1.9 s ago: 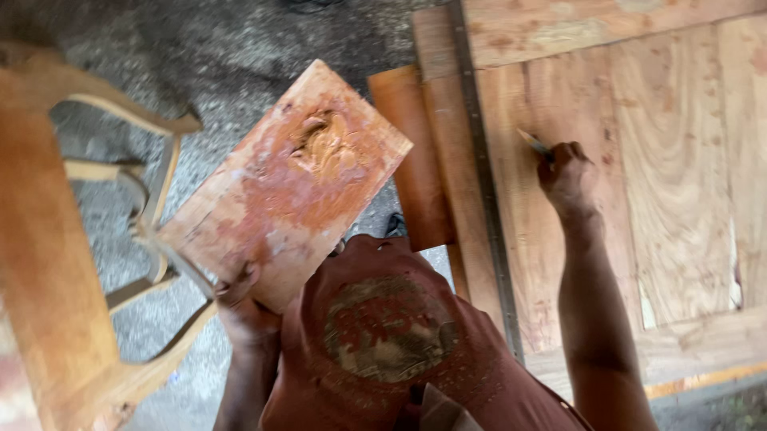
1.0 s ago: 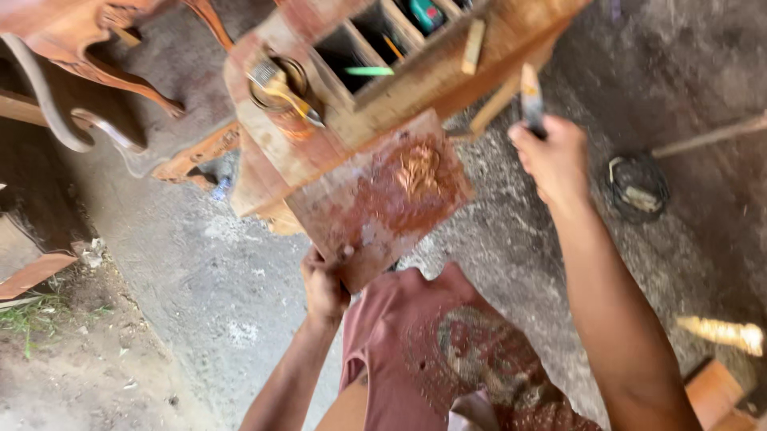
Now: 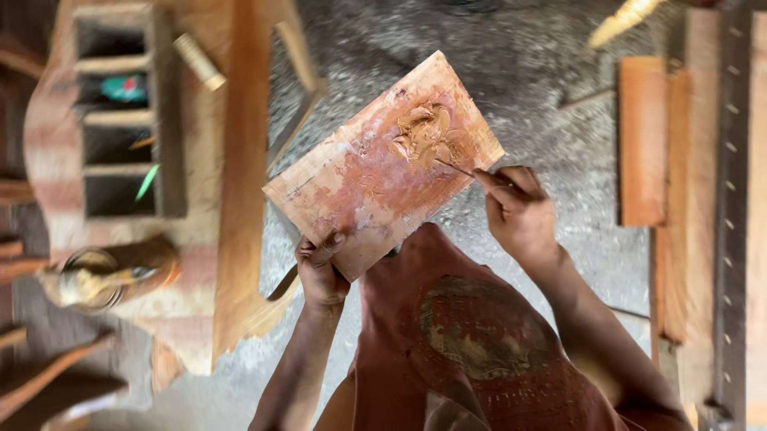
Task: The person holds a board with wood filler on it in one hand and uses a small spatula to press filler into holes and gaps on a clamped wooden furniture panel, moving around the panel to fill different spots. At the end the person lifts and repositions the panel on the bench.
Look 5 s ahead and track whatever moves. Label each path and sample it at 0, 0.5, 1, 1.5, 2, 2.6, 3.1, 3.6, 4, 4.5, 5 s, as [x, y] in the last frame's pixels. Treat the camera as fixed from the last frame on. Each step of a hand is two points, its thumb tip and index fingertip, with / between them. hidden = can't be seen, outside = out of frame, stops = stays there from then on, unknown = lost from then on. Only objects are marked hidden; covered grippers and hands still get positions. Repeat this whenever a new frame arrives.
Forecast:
wooden board with filler: [383, 164] [602, 233] [716, 182] outside outside [707, 416] outside outside outside outside outside
small metal spatula: [463, 171] [610, 267] [744, 397] [744, 425] outside outside outside outside outside [751, 352] outside
left hand: [341, 237]/[331, 216] [500, 258]/[498, 226] [604, 184]/[595, 162] [679, 173]/[664, 158] [670, 284]/[651, 247] outside/[570, 380] outside outside outside outside outside
right hand: [493, 188]/[478, 173] [616, 295]/[617, 266] [743, 424]/[752, 415] outside outside outside outside outside outside [761, 358]/[760, 354] outside

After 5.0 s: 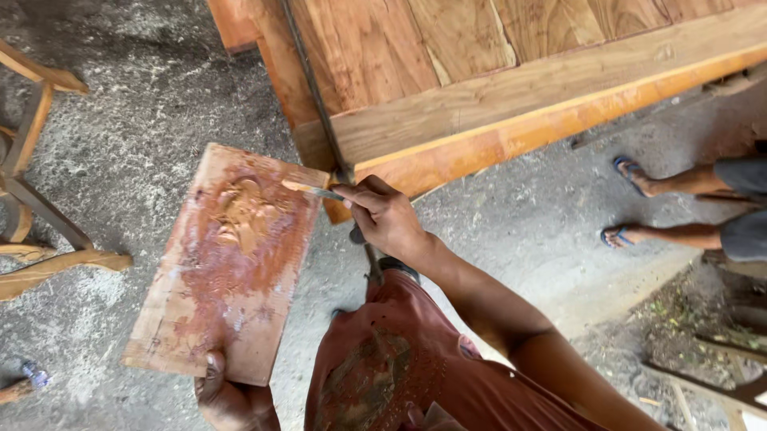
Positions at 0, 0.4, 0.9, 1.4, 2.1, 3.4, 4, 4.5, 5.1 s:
wooden board with filler: [228, 263] [99, 276] outside outside outside hidden hidden hidden hidden
small metal spatula: [316, 192] [242, 184] outside outside outside hidden hidden hidden hidden
clamped wooden panel: [491, 60] [491, 60] [491, 60] [491, 60] [491, 60] outside outside outside [359, 0]
left hand: [219, 352]/[207, 320] [128, 352]/[126, 334] outside outside outside outside outside outside outside
right hand: [355, 204]/[342, 189] [280, 193]/[267, 184] outside outside [44, 58]/[64, 44] [338, 241]/[334, 236] [349, 218]/[359, 218] [348, 219]/[362, 221] [344, 225]/[362, 225]

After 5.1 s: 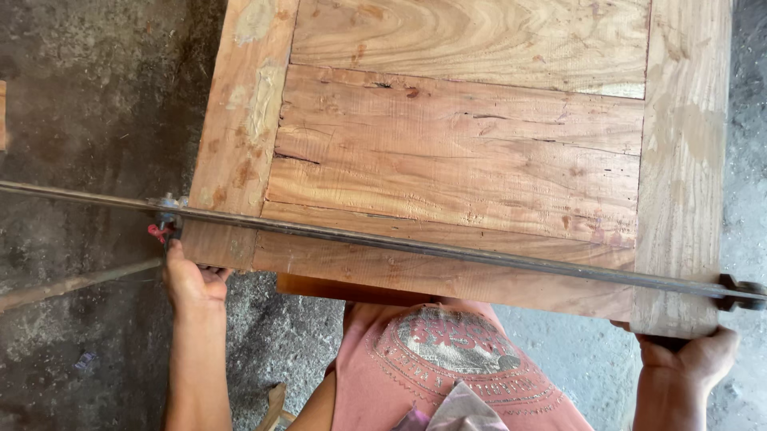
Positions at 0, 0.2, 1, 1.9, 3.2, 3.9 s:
clamped wooden panel: [461, 150] [457, 145] [462, 171] [465, 150] [472, 116] [482, 118]
left hand: [171, 242]/[188, 232] [176, 244]/[194, 233] [171, 249]/[190, 237] [177, 254]/[194, 242] [185, 250]/[202, 238] [186, 249]/[201, 238]
right hand: [726, 312]/[697, 278] [731, 313]/[702, 281] [732, 317]/[703, 284] [747, 315]/[718, 283] [722, 326]/[700, 296] [716, 332]/[699, 301]

